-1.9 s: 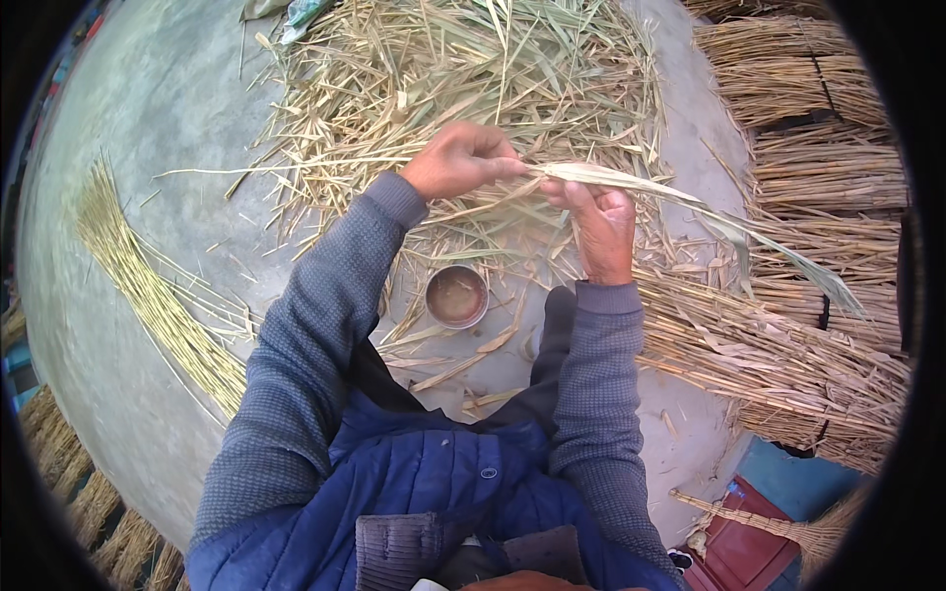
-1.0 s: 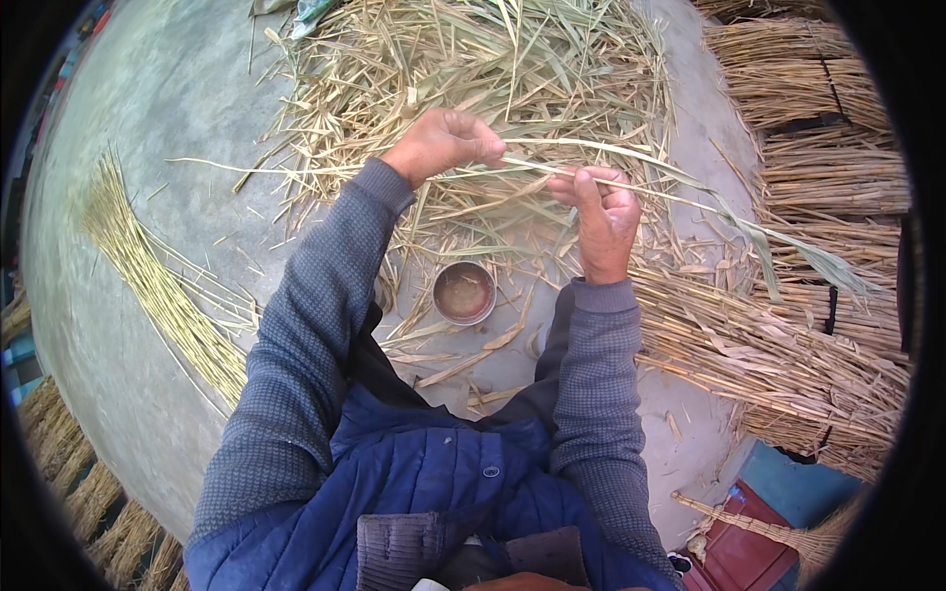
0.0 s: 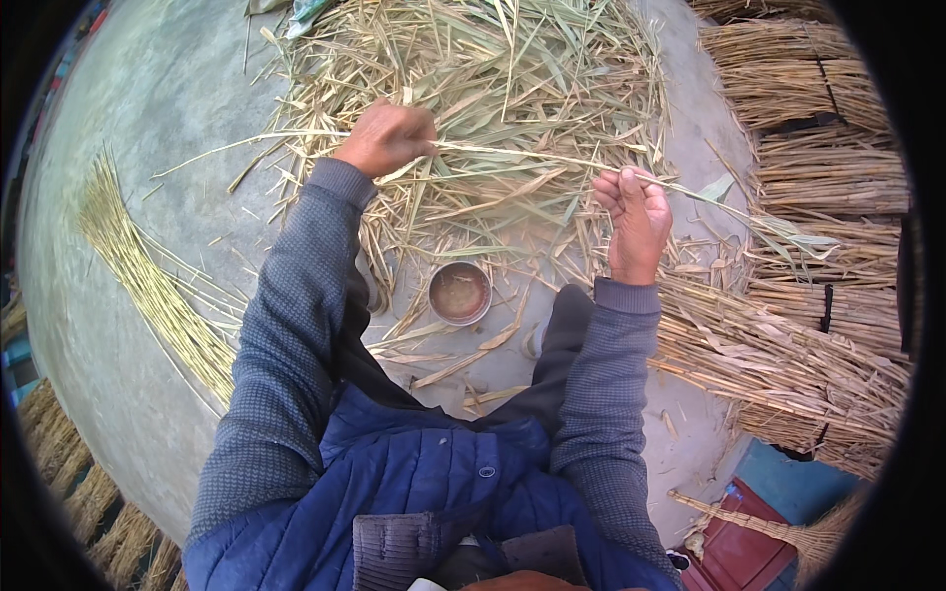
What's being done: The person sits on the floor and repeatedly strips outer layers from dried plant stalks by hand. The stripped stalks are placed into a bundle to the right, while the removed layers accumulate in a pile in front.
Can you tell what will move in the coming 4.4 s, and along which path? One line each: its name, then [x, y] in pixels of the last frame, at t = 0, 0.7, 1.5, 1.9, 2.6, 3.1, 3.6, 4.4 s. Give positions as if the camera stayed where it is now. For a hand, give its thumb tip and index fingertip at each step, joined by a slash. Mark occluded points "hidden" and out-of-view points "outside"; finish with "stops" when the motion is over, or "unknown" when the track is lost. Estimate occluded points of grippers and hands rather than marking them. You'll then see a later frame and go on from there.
thin dried reed stalk: [517, 152] [517, 165] [505, 170] [493, 196] [333, 189] [324, 178] [212, 245] hidden
left hand: [446, 153]/[435, 141] [455, 93]/[445, 92] [491, 172]/[483, 163] [466, 187]/[458, 179] [452, 182]/[445, 170] [373, 180]/[371, 174] [182, 257]/[182, 251] [259, 349]/[255, 347]
right hand: [628, 171]/[622, 168] [601, 174]/[600, 172] [574, 171]/[582, 168] [565, 199]/[576, 185] [524, 175]/[521, 167] [643, 177]/[632, 171] [666, 183]/[649, 178] [632, 329]/[629, 326]

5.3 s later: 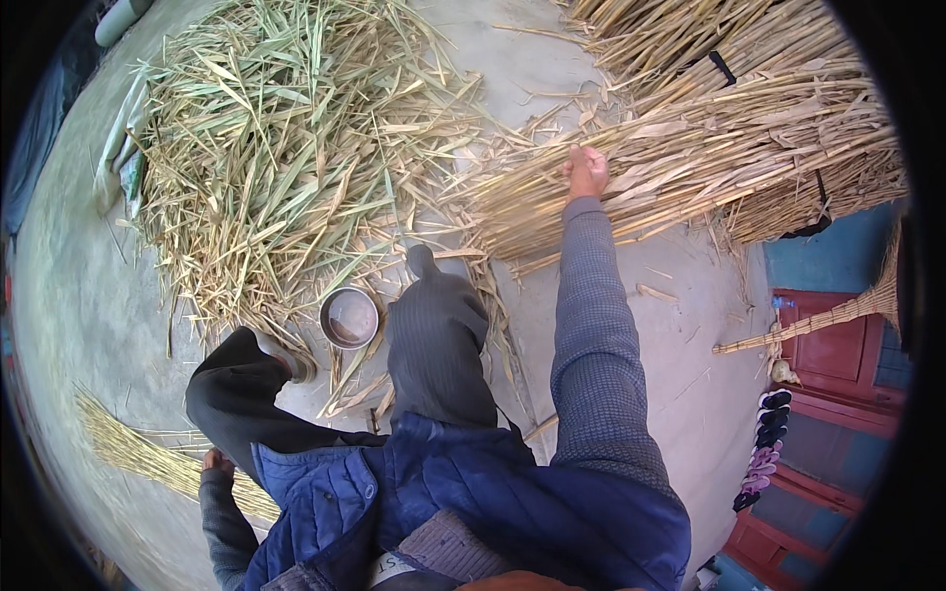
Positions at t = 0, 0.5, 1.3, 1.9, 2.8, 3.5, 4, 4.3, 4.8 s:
long dried reed stalk: [606, 160] [488, 84] [277, 150] [288, 145] [291, 164] [288, 146] [246, 172] [248, 178] [252, 188]
left hand: [230, 452]/[227, 448] [186, 343]/[179, 338] [211, 249]/[204, 254] [216, 227]/[198, 199] [180, 215]/[173, 219] [208, 263]/[202, 252] [205, 237]/[204, 230] [134, 235]/[141, 233] [195, 234]/[187, 222]
right hand: [571, 146]/[577, 147] [474, 81]/[476, 82] [313, 90]/[330, 94] [263, 160]/[272, 160] [265, 180]/[270, 177] [256, 158]/[261, 155] [231, 159]/[251, 169] [247, 153]/[266, 167] [232, 190]/[248, 191]

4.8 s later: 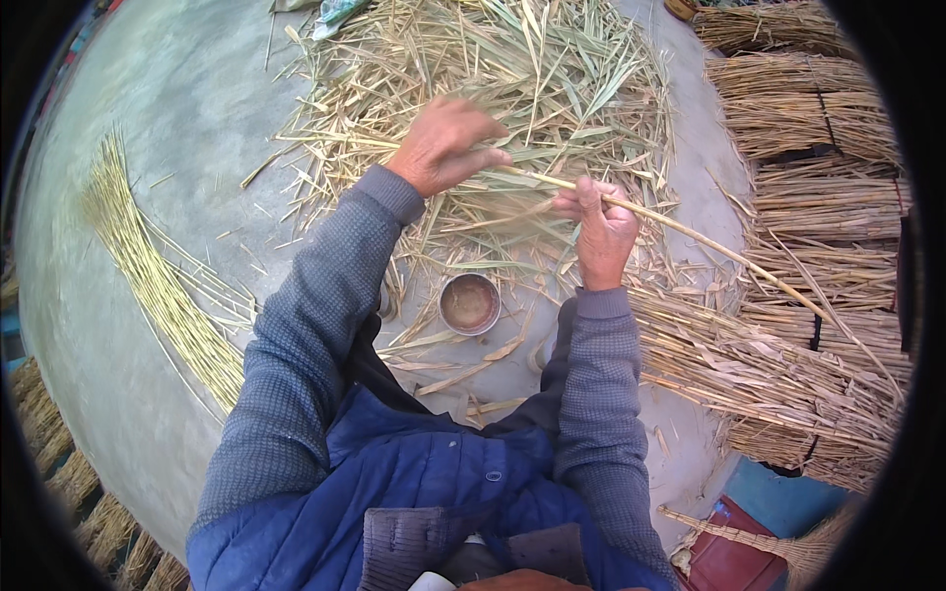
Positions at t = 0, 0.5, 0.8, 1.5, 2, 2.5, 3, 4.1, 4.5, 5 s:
long dried reed stalk: [599, 194] [606, 194] [596, 190] [597, 190] [592, 185] [592, 185] [587, 185] [552, 176] [580, 179] [569, 181]
left hand: [499, 158]/[490, 134] [504, 182]/[501, 167] [535, 184]/[534, 171] [493, 147]/[489, 146] [488, 167]/[484, 146] [480, 127]/[469, 103] [500, 162]/[496, 159] [508, 160]/[500, 130] [442, 155]/[434, 148] [546, 180]/[539, 174]
right hand: [589, 179]/[581, 184] [606, 185]/[597, 182] [612, 186]/[601, 182] [642, 196]/[629, 194] [658, 195]/[637, 196] [647, 189]/[628, 194] [635, 180]/[615, 195] [620, 176]/[601, 188] [657, 185]/[641, 188] [603, 180]/[591, 179]

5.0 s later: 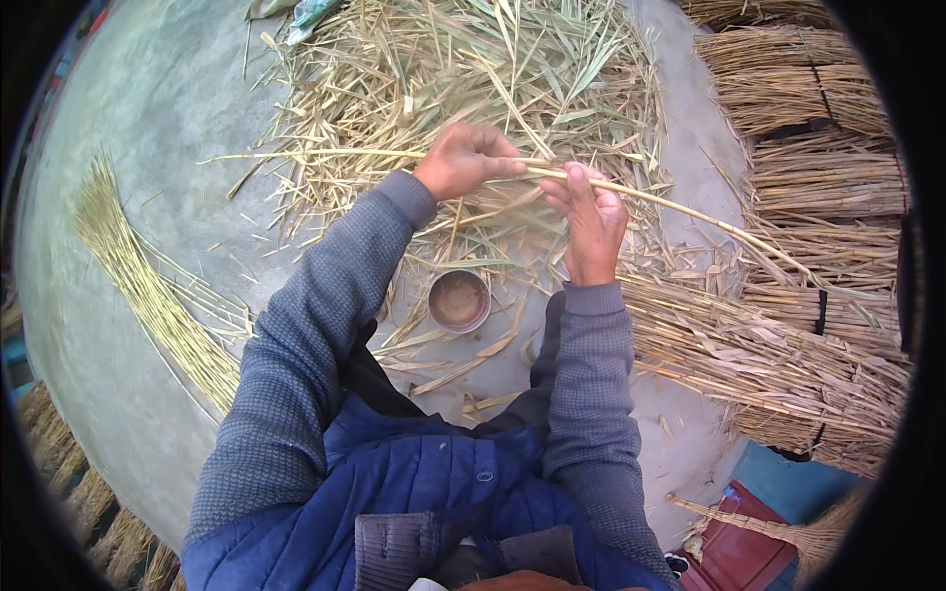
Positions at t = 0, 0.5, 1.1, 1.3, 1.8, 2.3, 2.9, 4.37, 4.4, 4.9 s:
left hand: [519, 172]/[512, 165] [480, 135]/[477, 132] [500, 171]/[493, 159] [504, 172]/[497, 156] [536, 169]/[529, 159] [501, 160]/[498, 151] [494, 131]/[482, 109] [467, 104]/[462, 102] [459, 96]/[454, 94] [498, 160]/[490, 150]
right hand: [579, 168]/[568, 167] [611, 175]/[597, 176] [605, 168]/[597, 169] [608, 169]/[603, 167] [595, 173]/[588, 164] [626, 177]/[617, 170] [596, 177]/[589, 169] [614, 181]/[608, 178] [613, 181]/[607, 178] [601, 173]/[589, 172]

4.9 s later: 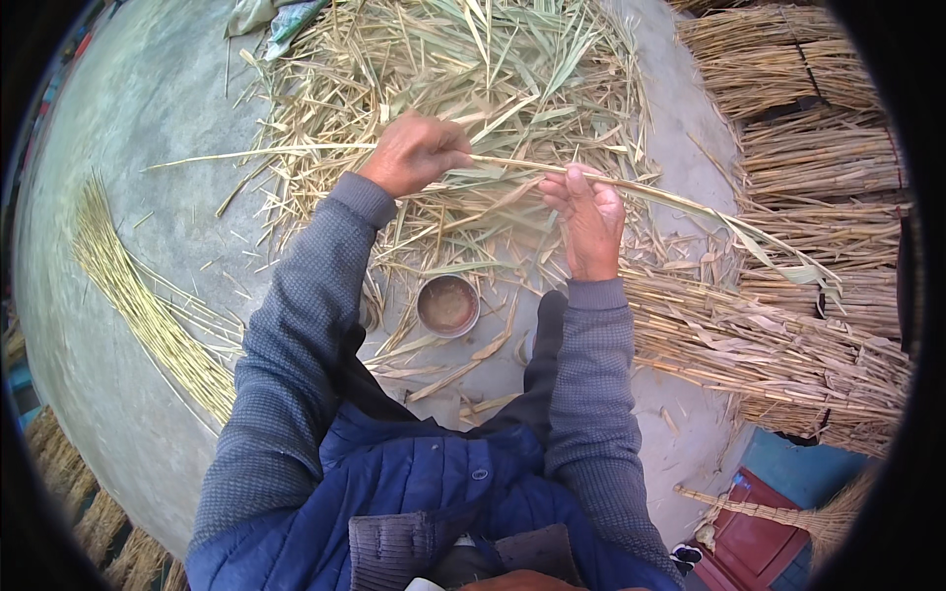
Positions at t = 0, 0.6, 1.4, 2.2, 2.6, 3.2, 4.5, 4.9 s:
long dried reed stalk: [510, 163] [496, 163] [486, 166] [504, 164] [491, 155] [473, 158] [479, 148] [499, 150]
left hand: [468, 163]/[461, 154] [512, 176]/[504, 167] [404, 98]/[393, 89] [467, 136]/[460, 129] [490, 164]/[477, 157] [434, 159]/[422, 159] [462, 147]/[459, 140] [455, 144]/[450, 139]
right hand: [574, 169]/[563, 169] [570, 174]/[560, 161] [586, 183]/[582, 175] [574, 176]/[568, 166] [569, 173]/[570, 157] [576, 177]/[574, 163] [589, 174]/[586, 166] [587, 176]/[586, 168]

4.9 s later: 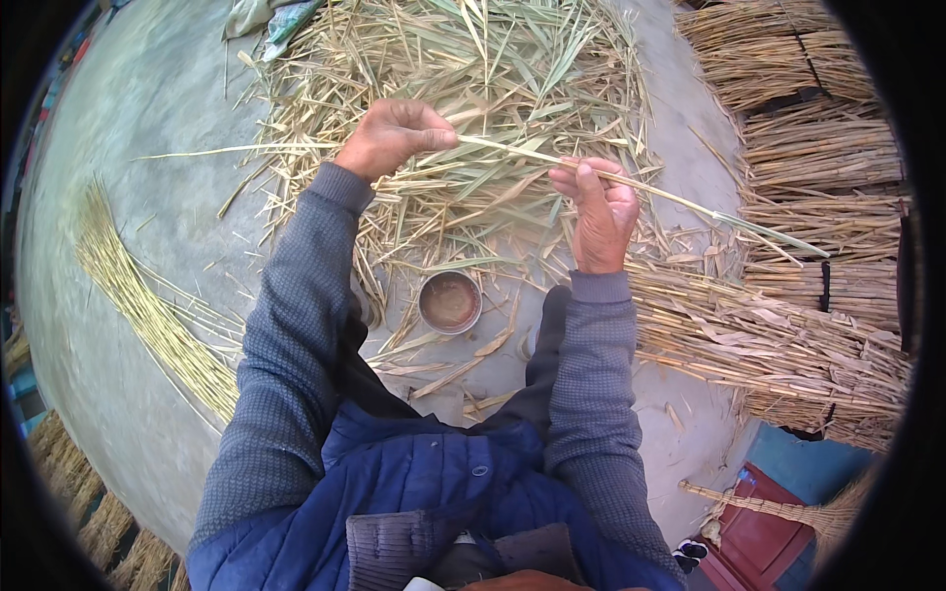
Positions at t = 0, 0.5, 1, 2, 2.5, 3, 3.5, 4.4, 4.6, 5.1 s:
long dried reed stalk: [495, 145] [488, 156] [454, 148] [440, 154] [439, 144] [420, 148] [423, 157] [387, 148] stops
left hand: [451, 139]/[446, 135] [460, 133]/[452, 122] [495, 163]/[487, 150] [436, 121]/[425, 105] [465, 151]/[454, 146] [504, 166]/[499, 155] [402, 92]/[390, 83] [520, 169]/[512, 158] [486, 121]/[478, 119] [426, 109]/[416, 98]
right hand: [584, 168]/[583, 161] [572, 168]/[570, 160] [572, 162]/[565, 155] [573, 169]/[569, 162] [590, 165]/[582, 157] [563, 163]/[553, 163] [573, 171]/[570, 165] [565, 168]/[562, 160] [568, 171]/[565, 163] [590, 171]/[586, 164]

